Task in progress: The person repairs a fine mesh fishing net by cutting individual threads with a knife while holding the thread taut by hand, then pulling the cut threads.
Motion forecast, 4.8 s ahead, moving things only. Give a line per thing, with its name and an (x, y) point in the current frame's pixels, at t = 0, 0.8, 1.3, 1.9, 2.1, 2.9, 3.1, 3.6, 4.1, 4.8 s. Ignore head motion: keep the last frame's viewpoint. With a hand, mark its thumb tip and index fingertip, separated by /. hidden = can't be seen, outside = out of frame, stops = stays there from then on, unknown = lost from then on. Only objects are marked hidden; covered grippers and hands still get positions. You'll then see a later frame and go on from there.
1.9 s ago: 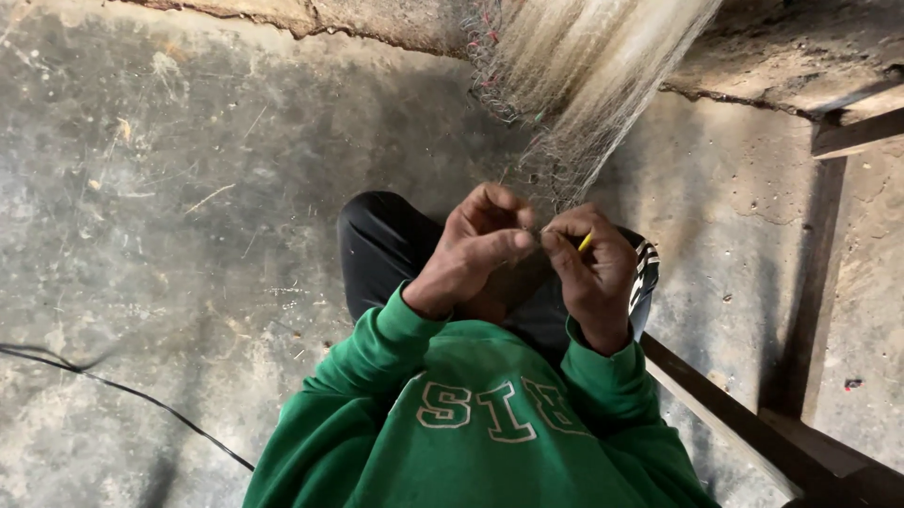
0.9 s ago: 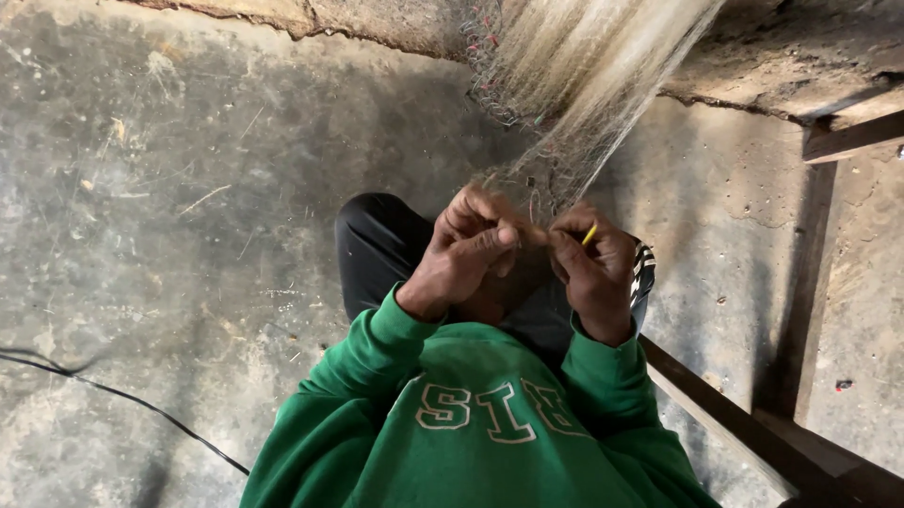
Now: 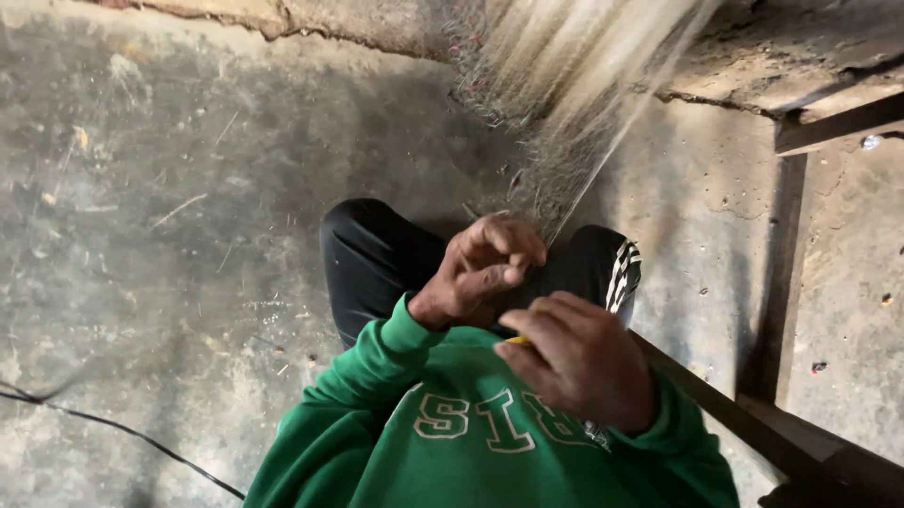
yellow netting needle: (518, 340) (563, 236) (541, 226) (531, 254) (535, 253) (524, 268) (521, 272) (515, 281) (435, 308) hidden
fine mesh fishing net: (593, 92) (595, 96) (590, 102) (593, 102) (591, 103) (582, 114) (583, 113) (586, 118) (594, 121) (585, 130)
left hand: (517, 274)/(504, 259) (500, 275)/(475, 234) (499, 279)/(474, 229) (496, 282)/(473, 236) (500, 284)/(480, 242) (472, 278)/(483, 234) (435, 250)/(467, 231) (445, 262)/(487, 242) (496, 256)/(511, 258) (495, 266)/(506, 232)
right hand: (497, 343)/(505, 322) (568, 234)/(580, 244) (546, 224)/(559, 236) (537, 251)/(546, 254) (526, 257)/(521, 235) (388, 405)/(390, 394) (495, 338)/(500, 326) (518, 278)/(522, 269) (457, 305)/(453, 299) (381, 384)/(375, 373)

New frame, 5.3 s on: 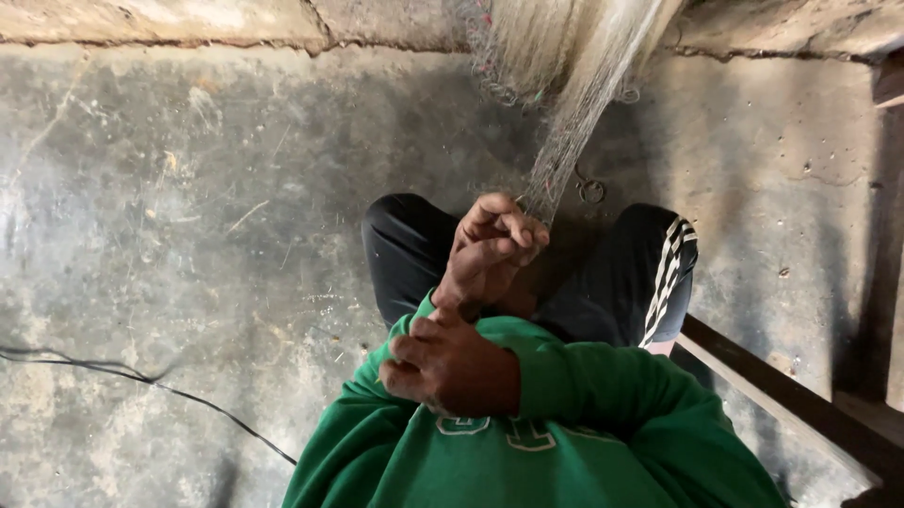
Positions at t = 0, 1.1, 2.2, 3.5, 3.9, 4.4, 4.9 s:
yellow netting needle: hidden (543, 234) (503, 403) (550, 297) (552, 299) (554, 290) (554, 290)
fine mesh fishing net: (588, 87) (596, 78) (597, 71) (602, 108) (609, 104) (593, 102) (589, 101)
left hand: (509, 244)/(508, 204) (521, 214)/(527, 224) (526, 206)/(531, 225) (526, 227)/(519, 225) (505, 213)/(498, 221) (468, 216)/(467, 217) (477, 224)/(473, 211)
right hand: (400, 369)/(391, 368) (552, 230)/(556, 234) (515, 401)/(516, 413) (549, 270)/(542, 274) (558, 274)/(548, 273) (556, 259)/(541, 262) (557, 264)/(538, 263)

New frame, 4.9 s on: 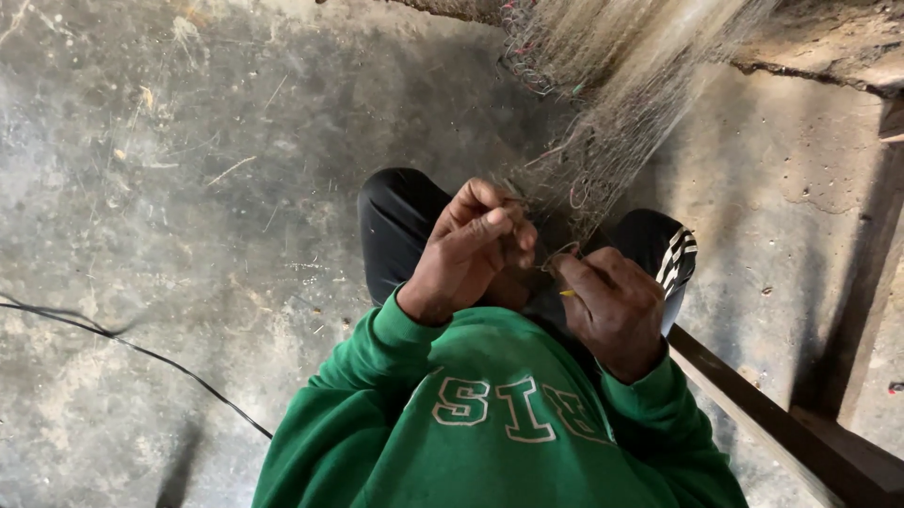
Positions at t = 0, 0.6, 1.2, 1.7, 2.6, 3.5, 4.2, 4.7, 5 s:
yellow netting needle: (568, 294) (564, 288) (551, 248) (519, 270) (480, 411) (446, 432) (445, 374) (555, 249) (544, 233)
fine mesh fishing net: (638, 99) (627, 97) (620, 87) (633, 89) (618, 88) (614, 90) (622, 91) stops
left hand: (497, 215)/(495, 201) (476, 210)/(469, 200) (484, 233)/(476, 220) (517, 257)/(503, 249) (524, 243)/(479, 245) (518, 235)/(473, 254) (511, 219)/(468, 234) (529, 237)/(476, 243) (536, 242)/(483, 247)
right hand: (574, 267)/(554, 263) (566, 259)/(549, 257) (559, 246)/(562, 229) (521, 271)/(535, 253) (476, 430)/(471, 431) (457, 406)/(451, 398) (459, 365)/(450, 346) (568, 245)/(561, 235) (561, 234)/(548, 222)

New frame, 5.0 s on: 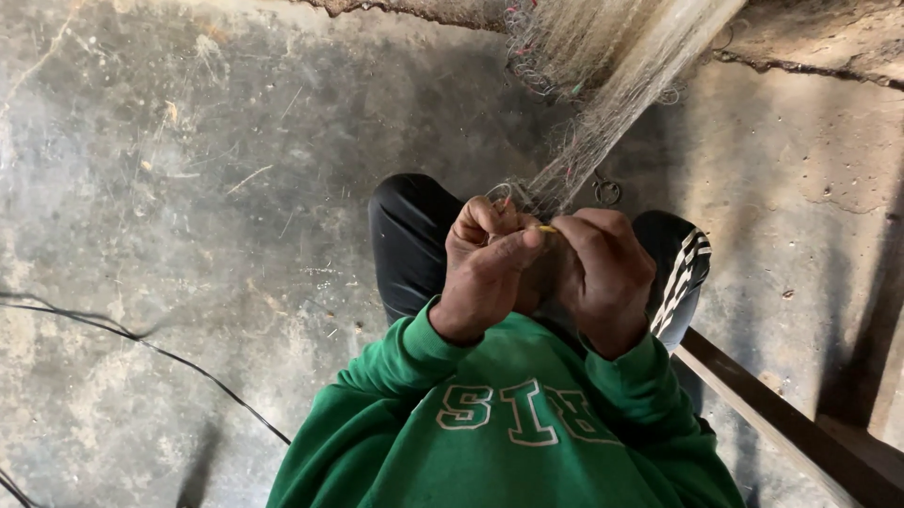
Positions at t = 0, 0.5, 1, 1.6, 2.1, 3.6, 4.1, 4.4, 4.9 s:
yellow netting needle: (548, 229) (548, 227) (496, 388) (518, 313) (535, 252) (595, 271) (586, 292) (585, 297) (582, 304)
fine mesh fishing net: (621, 92) (621, 90) (610, 88) (612, 80) (619, 92) (641, 80) (636, 103) (629, 109) (615, 115)
left hand: (541, 239)/(489, 245) (545, 234)/(505, 242) (519, 225)/(482, 229) (477, 235)/(478, 211) (483, 220)/(504, 222) (504, 207)/(487, 188) (521, 207)/(509, 202) (527, 216)/(527, 209) (521, 218)/(509, 214)
right hand: (564, 230)/(552, 219) (530, 255)/(535, 240) (501, 392)/(489, 376) (527, 321)/(528, 296) (527, 259)/(540, 241) (624, 250)/(615, 255) (615, 280)/(599, 284) (614, 285)/(597, 289) (610, 294)/(595, 298)

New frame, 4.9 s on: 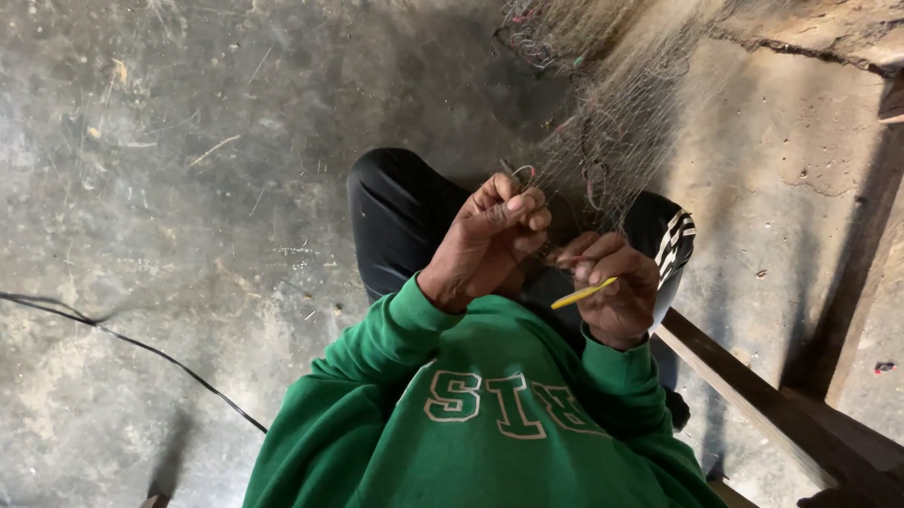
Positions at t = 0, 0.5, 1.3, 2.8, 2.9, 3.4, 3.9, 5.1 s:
yellow netting needle: (583, 292) (578, 285) (584, 283) (546, 253) (553, 248) (529, 267) (669, 326) (552, 237)
fine mesh fishing net: (629, 92) (635, 84) (643, 77) (639, 76) (642, 74) (648, 67) (644, 75) (641, 77)
left hand: (524, 202)/(510, 197) (513, 211)/(501, 208) (516, 228)/(512, 218) (496, 257)/(512, 223) (499, 257)/(510, 224) (518, 240)/(524, 246) (536, 250)/(522, 237) (551, 269)/(518, 243)
right hand: (613, 282)/(596, 286) (602, 279)/(583, 281) (602, 275)/(584, 276) (542, 250)/(556, 243) (548, 248)/(561, 245) (533, 259)/(533, 255) (719, 386)/(702, 361) (558, 232)/(560, 229)

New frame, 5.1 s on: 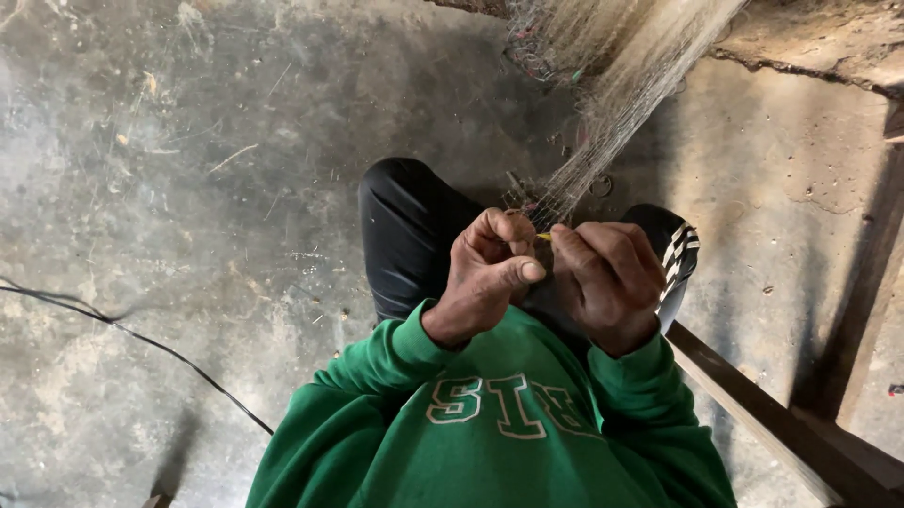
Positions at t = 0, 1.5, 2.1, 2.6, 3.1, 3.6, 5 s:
yellow netting needle: (545, 236) (523, 247) (458, 407) (543, 247) (538, 252) (572, 279) (606, 290)
fine mesh fishing net: (631, 87) (633, 86) (628, 83) (628, 84) (632, 81) (637, 85) (620, 118)
left hand: (546, 268)/(515, 243) (536, 214)/(538, 251) (535, 271)/(519, 237) (509, 258)/(515, 228) (519, 228)/(524, 227) (533, 233)/(530, 217) (502, 223)/(499, 213)
right hand: (551, 230)/(553, 227) (529, 248)/(529, 227) (470, 395)/(466, 387) (543, 246)/(550, 242) (525, 276)/(525, 256) (615, 257)/(595, 253) (630, 283)/(615, 286)

